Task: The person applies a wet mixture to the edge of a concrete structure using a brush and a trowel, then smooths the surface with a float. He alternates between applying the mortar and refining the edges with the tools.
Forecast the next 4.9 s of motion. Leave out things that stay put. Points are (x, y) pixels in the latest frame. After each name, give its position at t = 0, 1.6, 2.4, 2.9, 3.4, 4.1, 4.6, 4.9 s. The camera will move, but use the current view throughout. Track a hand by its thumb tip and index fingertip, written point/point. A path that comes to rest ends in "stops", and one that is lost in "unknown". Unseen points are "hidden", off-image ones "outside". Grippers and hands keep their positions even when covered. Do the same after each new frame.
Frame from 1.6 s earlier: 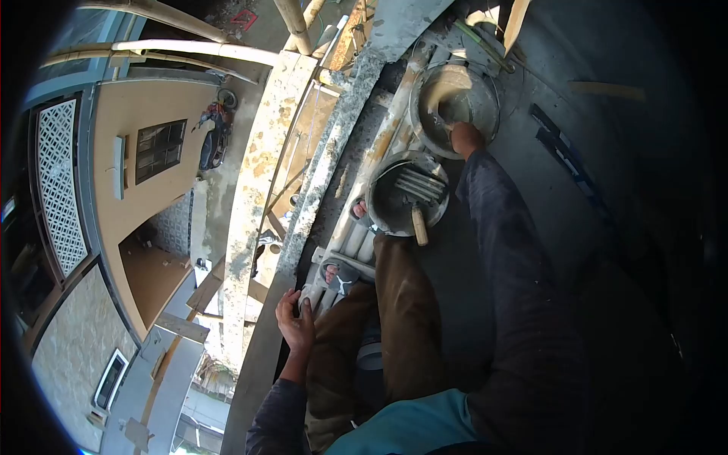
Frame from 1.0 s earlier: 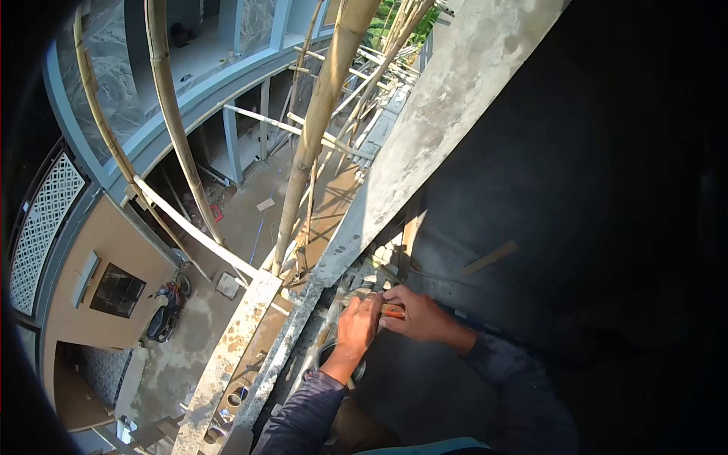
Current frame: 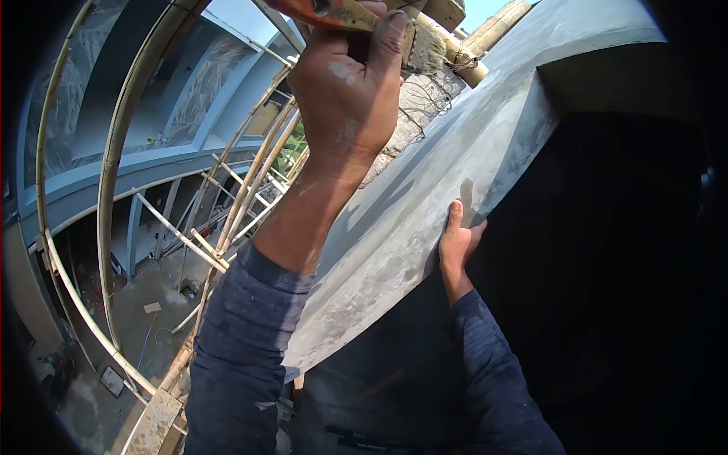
paintbrush with orange-tipped wooden handle: (366, 19) hidden hidden hidden hidden (247, 259) stops
left hand: (408, 39)/(379, 8) outside unknown

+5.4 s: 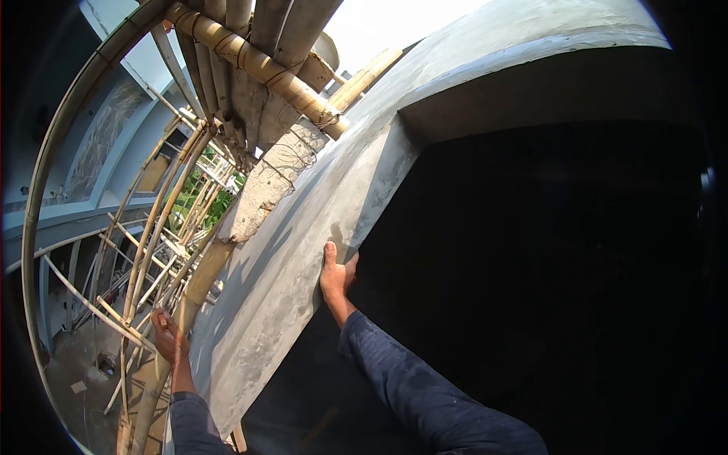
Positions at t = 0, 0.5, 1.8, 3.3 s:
paintbrush with orange-tipped wooden handle: (162, 320) (162, 319) hidden outside
left hand: (166, 310)/(162, 307) (166, 309)/(162, 306) outside unknown
right hand: (328, 241)/(354, 240) (329, 240)/(352, 241) (334, 247)/(357, 242) outside

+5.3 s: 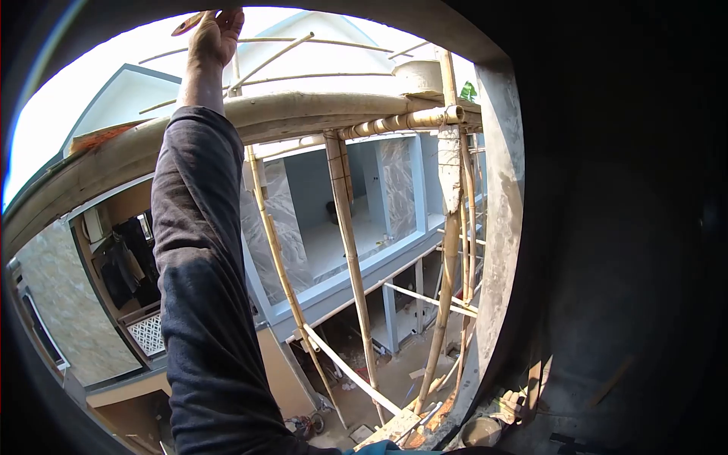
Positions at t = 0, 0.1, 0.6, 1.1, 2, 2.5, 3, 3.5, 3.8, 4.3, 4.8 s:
paintbrush with orange-tipped wooden handle: hidden (133, 38) (224, 40) (309, 19) (108, 70) (323, 24) (106, 52) (151, 252) (367, 336) (434, 255) (438, 256)

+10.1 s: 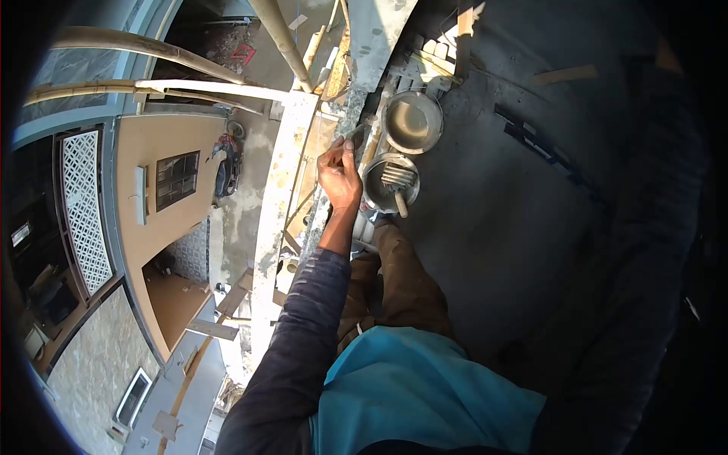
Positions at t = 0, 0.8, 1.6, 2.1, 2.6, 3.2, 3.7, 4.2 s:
paintbrush with orange-tipped wooden handle: (353, 142) (414, 115) (396, 180) (243, 178) (73, 51) hidden hidden hidden
left hand: (349, 142)/(341, 139) (336, 290)/(330, 280) (390, 176)/(386, 146) (250, 169)/(236, 157) unknown

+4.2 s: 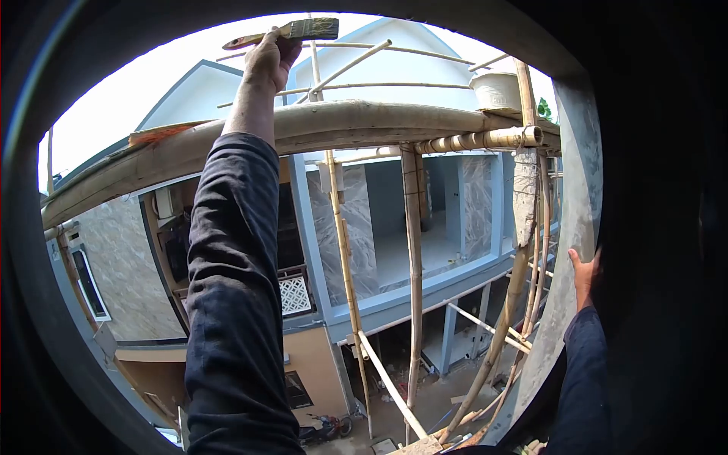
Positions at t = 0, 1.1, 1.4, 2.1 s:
paintbrush with orange-tipped wooden handle: (284, 33) (89, 154) (228, 342) (347, 441)
left hand: (272, 25)/(282, 29) (82, 159)/(91, 149) (216, 335)/(222, 330) (340, 443)/(340, 438)
right hand: (573, 249)/(603, 238) (579, 244)/(603, 233) (573, 247)/(598, 237) (551, 270)/(582, 257)

